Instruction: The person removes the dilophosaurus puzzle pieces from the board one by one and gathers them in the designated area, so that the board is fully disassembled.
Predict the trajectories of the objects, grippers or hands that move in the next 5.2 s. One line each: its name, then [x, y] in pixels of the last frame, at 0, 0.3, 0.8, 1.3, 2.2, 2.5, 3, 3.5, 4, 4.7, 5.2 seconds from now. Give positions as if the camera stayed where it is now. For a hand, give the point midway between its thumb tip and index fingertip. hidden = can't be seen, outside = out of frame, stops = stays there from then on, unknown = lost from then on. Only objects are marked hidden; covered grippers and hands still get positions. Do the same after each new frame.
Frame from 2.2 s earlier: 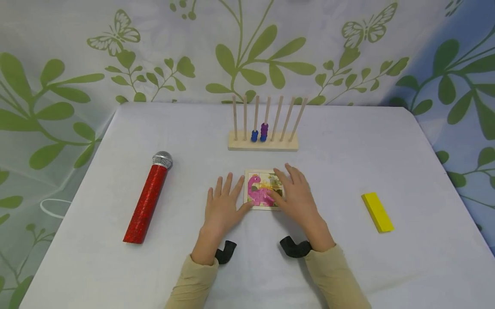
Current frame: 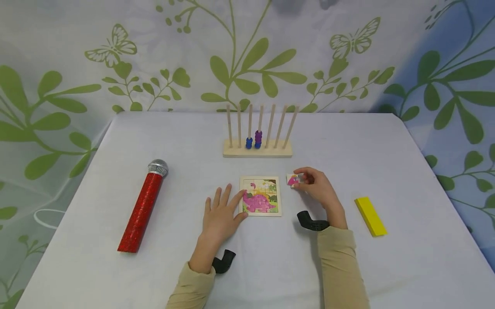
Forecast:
cream puzzle piece with pink tab: [259, 185] [259, 185] [259, 185] [259, 185] [259, 184] [259, 185] [282, 178] [311, 181] stops
puzzle piece with dark foliage: [270, 185] [270, 185] [270, 185] [270, 185] [270, 185] [270, 185] [270, 185] [270, 185] [270, 185] [271, 186] [318, 180]
right hand: [298, 179] [297, 178] [266, 188] [266, 188] [265, 187] [266, 186] [290, 176] [322, 179] [293, 180] [276, 188] [325, 182]

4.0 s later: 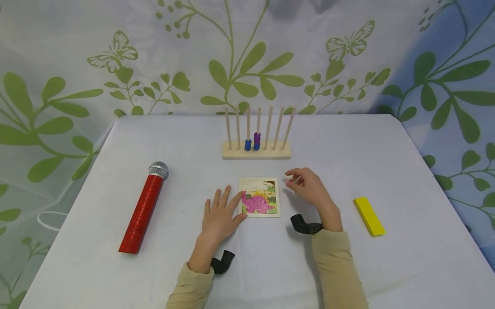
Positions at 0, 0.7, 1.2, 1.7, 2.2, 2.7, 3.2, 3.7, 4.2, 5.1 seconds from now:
puzzle piece with dark foliage: [269, 186] [269, 187] [316, 180] [326, 184] stops
puzzle piece with pink dinosaur neck: [248, 197] [248, 197] [248, 197] [248, 197] [247, 197] [248, 195] [248, 195] [251, 193] [294, 193] [295, 194]
right hand: [291, 180] [274, 189] [323, 182] [331, 180] [254, 198] [254, 198] [256, 193] [262, 192] [302, 193] [260, 195]

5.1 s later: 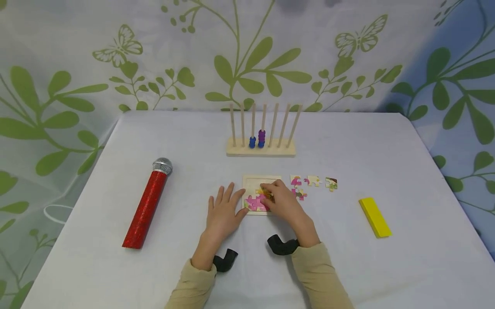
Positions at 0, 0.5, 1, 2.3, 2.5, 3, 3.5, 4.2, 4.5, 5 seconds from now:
pink and yellow puzzle piece: [261, 194] [263, 193] [270, 186] [318, 195] stops
yellow and green puzzle piece: [274, 195] [274, 195] [274, 195] [272, 194] [272, 194] [275, 191] [324, 189] [330, 194] stops
right hand: [264, 193] [266, 192] [280, 181] [277, 194] [278, 195] [283, 190] [333, 188] [324, 185] [265, 196] [254, 204]

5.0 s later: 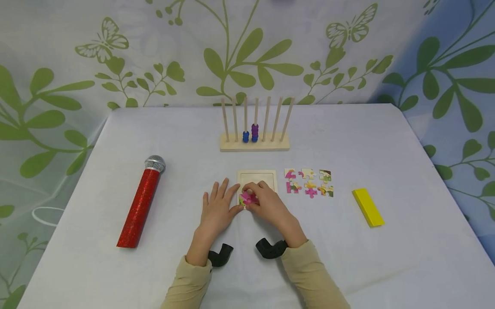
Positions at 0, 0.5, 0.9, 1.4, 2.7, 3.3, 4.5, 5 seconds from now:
pink puzzle piece with green corner: [246, 198] [247, 197] [285, 193] [296, 200] [296, 204] [296, 204] hidden hidden
pink dinosaur belly puzzle piece: [258, 201] [258, 201] [258, 201] [258, 201] [257, 200] [297, 198] [315, 208] [315, 208]
right hand: [248, 199] [251, 196] [289, 193] [300, 201] [262, 202] [304, 195] [269, 200] [270, 201]

